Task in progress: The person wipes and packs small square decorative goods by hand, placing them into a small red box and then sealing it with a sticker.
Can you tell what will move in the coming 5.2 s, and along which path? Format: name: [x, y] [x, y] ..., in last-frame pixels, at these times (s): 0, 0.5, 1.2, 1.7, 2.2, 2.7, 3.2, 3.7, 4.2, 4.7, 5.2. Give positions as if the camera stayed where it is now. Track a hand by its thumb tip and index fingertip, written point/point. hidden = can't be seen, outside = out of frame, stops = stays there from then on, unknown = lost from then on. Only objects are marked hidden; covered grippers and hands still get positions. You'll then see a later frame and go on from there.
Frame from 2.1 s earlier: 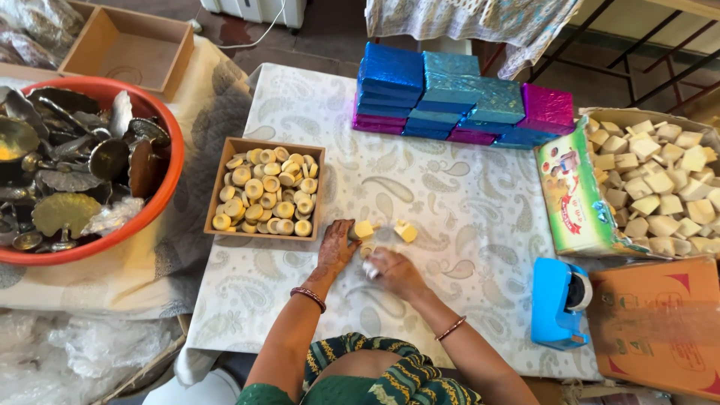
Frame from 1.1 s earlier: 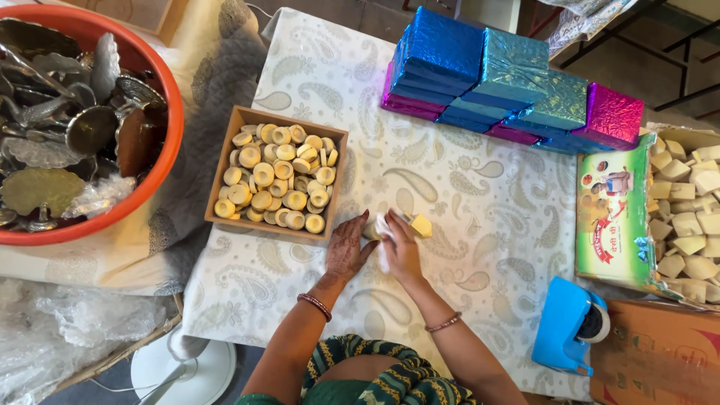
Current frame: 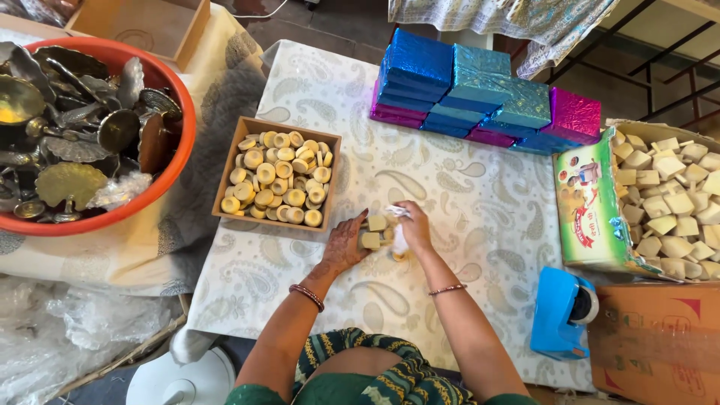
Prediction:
white wiping cloth: [398, 225] [393, 226] [404, 234] [383, 219] [382, 215] [368, 252] [385, 234] [364, 235] [365, 223] [368, 220] [361, 239]
left hand: [372, 252]/[364, 210] [372, 257]/[363, 213] [364, 229]/[360, 223] [373, 264]/[373, 233] [370, 259]/[359, 209] [372, 263]/[363, 218] [372, 259]/[363, 213] [368, 256]/[359, 209] [360, 253]/[357, 211] [362, 248]/[362, 218] [363, 260]/[362, 219]
right hand: [397, 219]/[393, 207] [391, 231]/[393, 219] [400, 241]/[401, 230] [381, 227]/[383, 203] [380, 228]/[377, 207] [379, 265]/[371, 253] [392, 237]/[387, 220] [368, 264]/[362, 241] [364, 249]/[363, 220] [364, 241]/[367, 215] [364, 249]/[364, 226]

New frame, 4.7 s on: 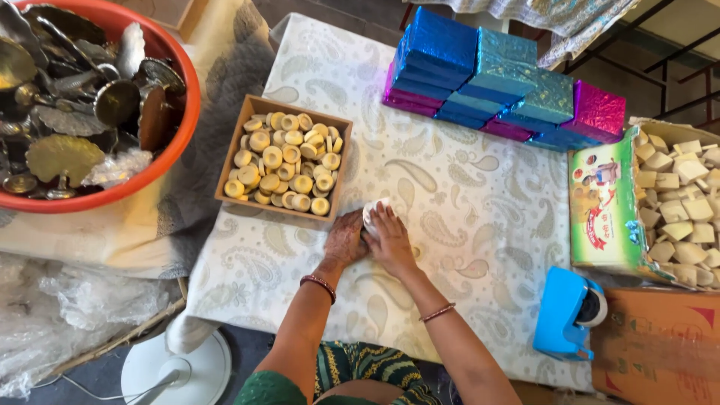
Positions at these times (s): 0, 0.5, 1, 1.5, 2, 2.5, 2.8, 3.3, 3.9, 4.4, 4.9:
white wiping cloth: [374, 214] [366, 233] [377, 236] [373, 233] [383, 220] [413, 269] [415, 253] [410, 239] [411, 239] [411, 252] [418, 247]
left hand: [366, 241]/[367, 211] [367, 254]/[368, 212] [364, 248]/[368, 213] [371, 251]/[370, 211] [371, 247]/[371, 208] [397, 256]/[413, 239] [403, 250]/[406, 240] [408, 240]/[412, 234] [406, 241]/[408, 236] [400, 237]/[393, 230] [400, 264]/[397, 253]
right hand: [369, 236]/[373, 209] [369, 243]/[370, 220] [381, 262]/[367, 245] [374, 254]/[372, 229] [378, 247]/[374, 226] [414, 280]/[415, 256] [421, 260]/[417, 240] [417, 237]/[415, 222] [418, 249]/[420, 229] [408, 252]/[406, 241] [414, 249]/[417, 237]

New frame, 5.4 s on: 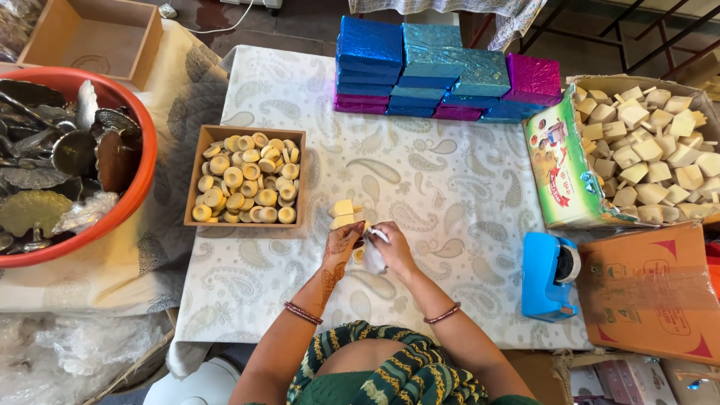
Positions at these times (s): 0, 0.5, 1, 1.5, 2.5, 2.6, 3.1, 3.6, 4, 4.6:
white wiping cloth: [376, 246] [380, 226] [344, 228] [355, 227] [379, 223] [380, 239] [376, 211] [375, 214] [371, 224] [366, 210]
square wooden spinning top: [343, 222] [339, 222] [335, 222] [351, 234] [368, 229] [369, 234] [372, 253] stops
square wooden spinning top: [343, 208] [343, 208] [343, 208] [343, 208] [343, 208] [341, 201] [380, 195] [360, 213] [360, 222] [362, 212]
left hand: [361, 224]/[365, 225] [366, 232]/[361, 217] [340, 234]/[330, 197] [361, 241]/[355, 216] [380, 241]/[367, 212] [370, 233]/[362, 205] [374, 225]/[375, 202] [367, 220]/[362, 209] [368, 236]/[365, 214] [358, 219]/[360, 211]
right hand: [372, 236]/[372, 232] [386, 229]/[380, 220] [365, 238]/[342, 230] [359, 233]/[361, 215] [376, 221]/[374, 217] [377, 231]/[382, 221] [377, 214]/[386, 190] [375, 207]/[376, 201] [372, 214]/[369, 207] [374, 228]/[367, 206]

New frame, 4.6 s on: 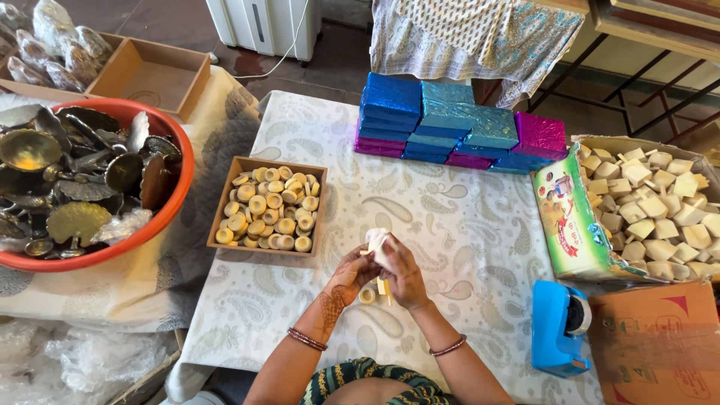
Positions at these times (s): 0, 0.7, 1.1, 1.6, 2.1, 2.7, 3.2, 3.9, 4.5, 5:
white wiping cloth: [380, 246] [402, 252] [382, 240] [387, 244] [398, 247] [382, 246] [393, 255] [398, 239] [391, 280] [381, 273]
left hand: [372, 255]/[374, 248] [383, 253]/[373, 233] [364, 242]/[376, 235] [384, 255]/[379, 240] [364, 244]/[377, 241] [379, 250]/[380, 249] [389, 259]/[379, 247] [367, 248]/[378, 240] [358, 228]/[370, 234] [378, 251]/[382, 245]
right hand: [387, 265]/[382, 242] [415, 236]/[403, 235] [377, 265]/[376, 243] [393, 245]/[387, 233] [404, 245]/[401, 236] [387, 250]/[388, 239] [390, 263]/[393, 245] [407, 227]/[403, 223] [384, 263]/[384, 256] [386, 256]/[381, 246]

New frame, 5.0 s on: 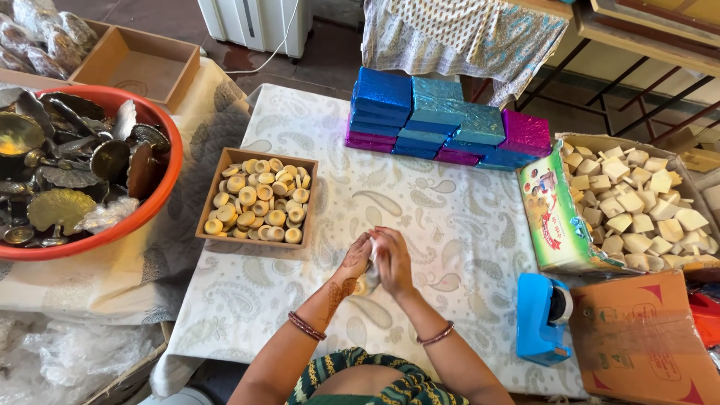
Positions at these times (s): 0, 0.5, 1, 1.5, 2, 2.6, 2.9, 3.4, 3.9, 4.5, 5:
white wiping cloth: [372, 261] [380, 246] [380, 242] [392, 230] [385, 241] [377, 246] [389, 234] [385, 223] [383, 232] [380, 253] [389, 248]
square wooden spinning top: [367, 238] [371, 242] [368, 240] [372, 238] [371, 234] [385, 231] [386, 231] [376, 241] [380, 239] [362, 232] [354, 247]
left hand: [369, 241]/[373, 235] [362, 226]/[372, 228] [362, 240]/[364, 232] [377, 249]/[369, 213] [362, 232]/[365, 224] [369, 234]/[378, 226] [384, 247]/[379, 219] [368, 246]/[379, 236] [375, 246]/[381, 243] [366, 245]/[358, 224] [382, 260]/[374, 248]
right hand: [378, 244]/[372, 235] [372, 247]/[377, 228] [383, 256]/[378, 237] [389, 234]/[393, 210] [394, 228]/[395, 212] [383, 238]/[398, 215] [405, 221]/[392, 213] [391, 221]/[381, 211] [382, 243]/[380, 226] [377, 252]/[377, 240] [385, 257]/[389, 234]

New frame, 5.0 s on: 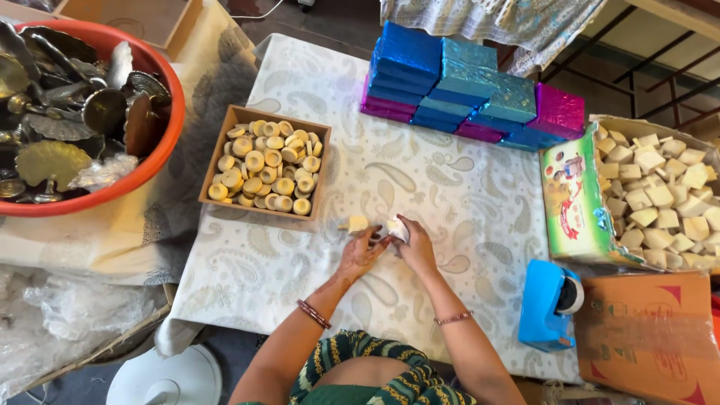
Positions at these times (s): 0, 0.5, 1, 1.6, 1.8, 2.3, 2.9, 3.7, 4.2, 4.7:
white wiping cloth: [397, 230] [392, 222] [404, 239] [391, 246] [400, 245] [368, 285] [548, 374] outside outside [458, 288]
square wooden spinning top: [390, 227] [395, 212] [391, 232] [388, 250] [389, 238] [403, 231] stops
small red box: hidden hidden hidden hidden hidden outside outside outside outside [413, 272]
left hand: [389, 241]/[381, 228] [388, 240]/[388, 229] [396, 248]/[386, 218] [376, 236]/[379, 242] [373, 238]/[373, 238] [338, 269]/[337, 259] [377, 289]/[378, 278] [426, 303]/[422, 290] [403, 300]/[398, 287] [380, 285]/[368, 242]
right hand: [392, 238]/[398, 215] [392, 240]/[387, 217] [407, 219]/[392, 230] [385, 260]/[386, 244] [395, 249]/[398, 233] [366, 308]/[357, 280] [543, 360]/[549, 374] outside outside [434, 301]/[446, 282]

